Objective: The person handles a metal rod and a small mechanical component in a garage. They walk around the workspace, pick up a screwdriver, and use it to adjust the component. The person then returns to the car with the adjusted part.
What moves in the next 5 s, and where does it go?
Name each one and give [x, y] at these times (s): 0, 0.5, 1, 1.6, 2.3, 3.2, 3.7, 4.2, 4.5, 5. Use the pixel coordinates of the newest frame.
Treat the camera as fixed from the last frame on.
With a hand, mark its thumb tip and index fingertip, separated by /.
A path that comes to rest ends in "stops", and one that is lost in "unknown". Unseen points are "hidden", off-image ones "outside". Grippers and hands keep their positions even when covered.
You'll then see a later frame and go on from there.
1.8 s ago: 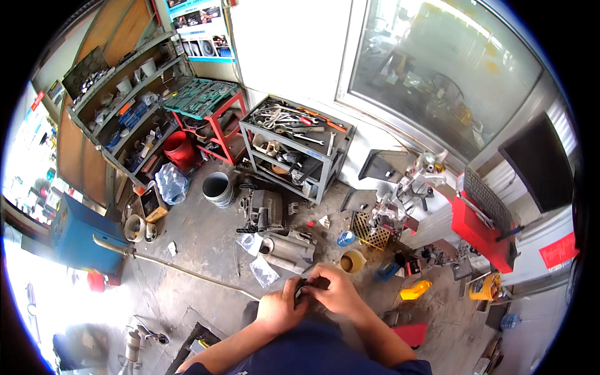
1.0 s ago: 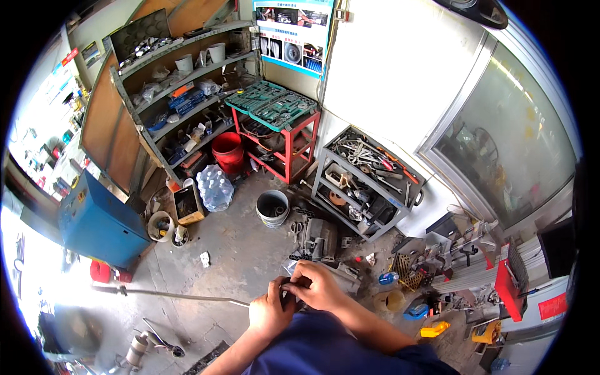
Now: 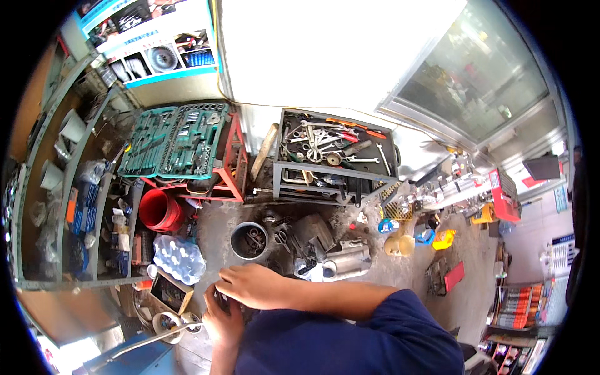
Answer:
bent metal rod with black component and bracket: [221, 298] [210, 251] [221, 226] [221, 232] [195, 316] [201, 370] [200, 371] [197, 370] [194, 369] [190, 368]
green-handled screwdriver: hidden hidden [297, 159] [297, 153] [218, 279] [215, 372] [221, 374] [226, 370] [225, 363] [222, 358]
left hand: [231, 295]/[216, 284] [212, 255]/[203, 242] [220, 228]/[214, 220] [223, 232]/[212, 229] [203, 321]/[186, 316] [210, 370]/[194, 371] [208, 370]/[190, 372] [204, 370]/[189, 373] [201, 368]/[191, 373] [199, 368]/[193, 374]
right hand: [233, 297]/[226, 288] [214, 248]/[215, 237] [301, 162]/[306, 161] [300, 156]/[304, 152] [236, 274]/[220, 267] [234, 368]/outside [244, 374]/outside [247, 372]/[227, 364] [247, 365]/[226, 352] [240, 359]/[220, 343]

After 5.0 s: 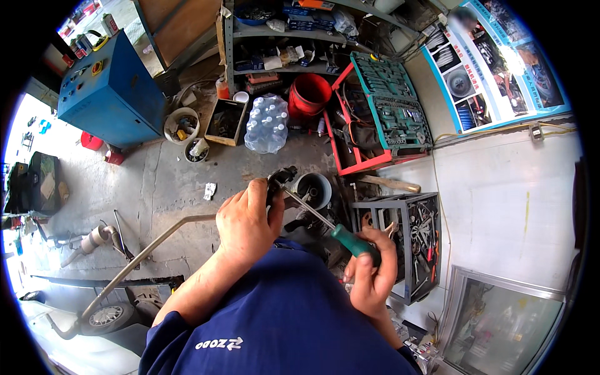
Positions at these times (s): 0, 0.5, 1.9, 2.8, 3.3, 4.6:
left hand: [279, 195]/[265, 188] [276, 193]/[264, 188] [272, 186]/[263, 175] [279, 191]/[269, 187] [279, 192]/[268, 189] [282, 198]/[271, 199]
right hand: [365, 252]/[372, 225] [373, 243]/[363, 220] [350, 236]/[350, 216] [352, 238]/[350, 221] [358, 238]/[354, 220] [364, 235]/[348, 221]

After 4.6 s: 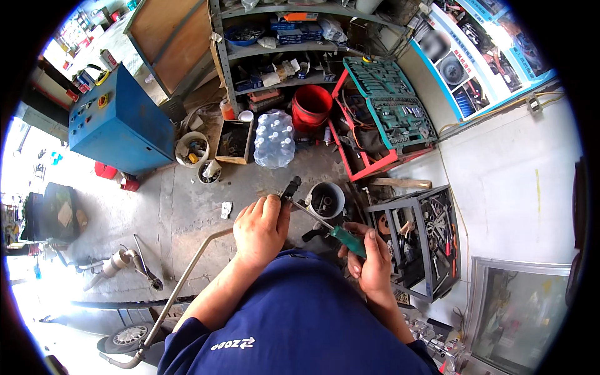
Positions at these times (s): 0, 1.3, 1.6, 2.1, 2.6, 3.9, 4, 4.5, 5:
right hand: [368, 234]/[353, 222] [366, 244]/[357, 226] [368, 240]/[357, 227] [372, 237]/[358, 228] [373, 240]/[359, 226] [376, 239]/[358, 228] [371, 238]/[354, 231] [359, 246]/[354, 233] [355, 249]/[353, 236]

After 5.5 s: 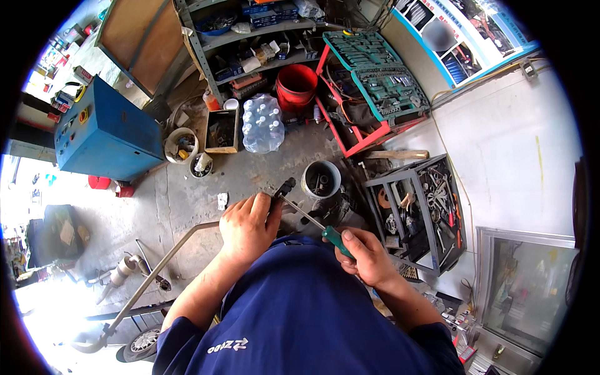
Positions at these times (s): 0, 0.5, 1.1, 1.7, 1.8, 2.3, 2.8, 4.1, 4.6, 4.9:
bent metal rod with black component and bracket: [280, 193] [288, 200] [285, 219] [278, 200] [277, 196] [272, 198] [284, 228] [293, 166] [321, 144] [295, 112]
green-handled screwdriver: [325, 230] [328, 235] [323, 256] [319, 231] [319, 228] [318, 226] [326, 249] [405, 210] hidden hidden
left hand: [278, 204]/[265, 208] [284, 216]/[271, 216] [282, 231]/[272, 233] [276, 210]/[265, 212] [276, 209]/[267, 205] [277, 203]/[277, 182] [284, 230]/[284, 212] [310, 177]/[312, 179] [335, 158]/[332, 155] [306, 125]/[303, 123]
right hand: [346, 233]/[329, 237] [324, 246]/[333, 231] [317, 262]/[327, 267] [316, 242]/[326, 233] [316, 239]/[327, 230] [315, 236]/[328, 228] [318, 256]/[332, 248] [403, 210]/[401, 213] [409, 178]/[407, 180] [382, 140]/[381, 143]

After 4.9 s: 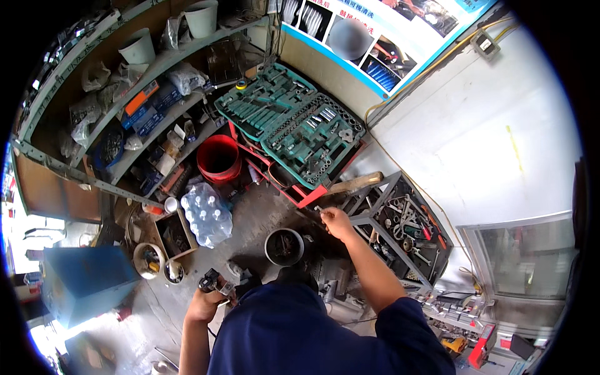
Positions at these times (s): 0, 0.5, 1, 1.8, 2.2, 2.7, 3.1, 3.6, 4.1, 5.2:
bent metal rod with black component and bracket: [212, 282] [176, 255] [172, 188] [181, 175] [184, 186] [163, 207] [158, 323] outside outside outside
black-handled socket driver: [323, 215] [330, 176] [323, 181] [278, 174] [291, 162] [266, 147] [200, 241] [183, 314] [177, 344] outside
small metal socket: hidden hidden hidden hidden hidden hidden [159, 290] outside outside outside
left hand: [228, 294]/[225, 286] [189, 265]/[185, 260] [185, 188]/[183, 194] [195, 174]/[193, 179] [197, 183]/[197, 187] [177, 199]/[179, 200] [167, 323]/[162, 297] outside outside outside
right hand: [322, 214]/[322, 214] [323, 163]/[322, 157] [326, 159]/[316, 150] [278, 149]/[276, 141] [279, 146]/[278, 138] [226, 142]/[227, 138] [165, 293]/[161, 288] outside outside outside

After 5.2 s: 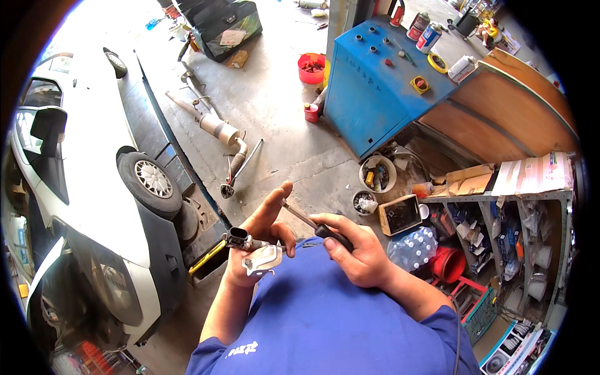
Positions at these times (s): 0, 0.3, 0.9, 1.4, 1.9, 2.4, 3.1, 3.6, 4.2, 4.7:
bent metal rod with black component and bracket: [244, 242] [216, 244] [217, 269] [237, 243] [243, 230] [222, 221] [186, 209] [187, 212] [187, 220] [193, 226]
black-handled socket driver: [318, 228] [285, 234] [267, 240] [276, 245] [337, 241] [290, 269] [248, 248] [240, 248] [242, 252] [251, 252]
small metal socket: [284, 202] [254, 206] [263, 230] [267, 219] [340, 190] [282, 201] [205, 217] [197, 217] [198, 220] [208, 224]
left hand: [274, 255]/[279, 186] [241, 261]/[253, 192] [235, 281]/[253, 253] [247, 269]/[239, 237] [250, 247]/[255, 229] [233, 224]/[229, 219] [197, 215]/[208, 200] [202, 218]/[203, 207] [199, 221]/[201, 214] [206, 231]/[204, 218]
right hand: [328, 242]/[315, 216] [294, 244]/[279, 226] [267, 251]/[256, 217] [261, 248]/[262, 222] [332, 218]/[318, 204] [296, 276]/[279, 245] [258, 264]/[253, 241] [249, 264]/[249, 247] [257, 264]/[250, 254] [266, 254]/[264, 259]

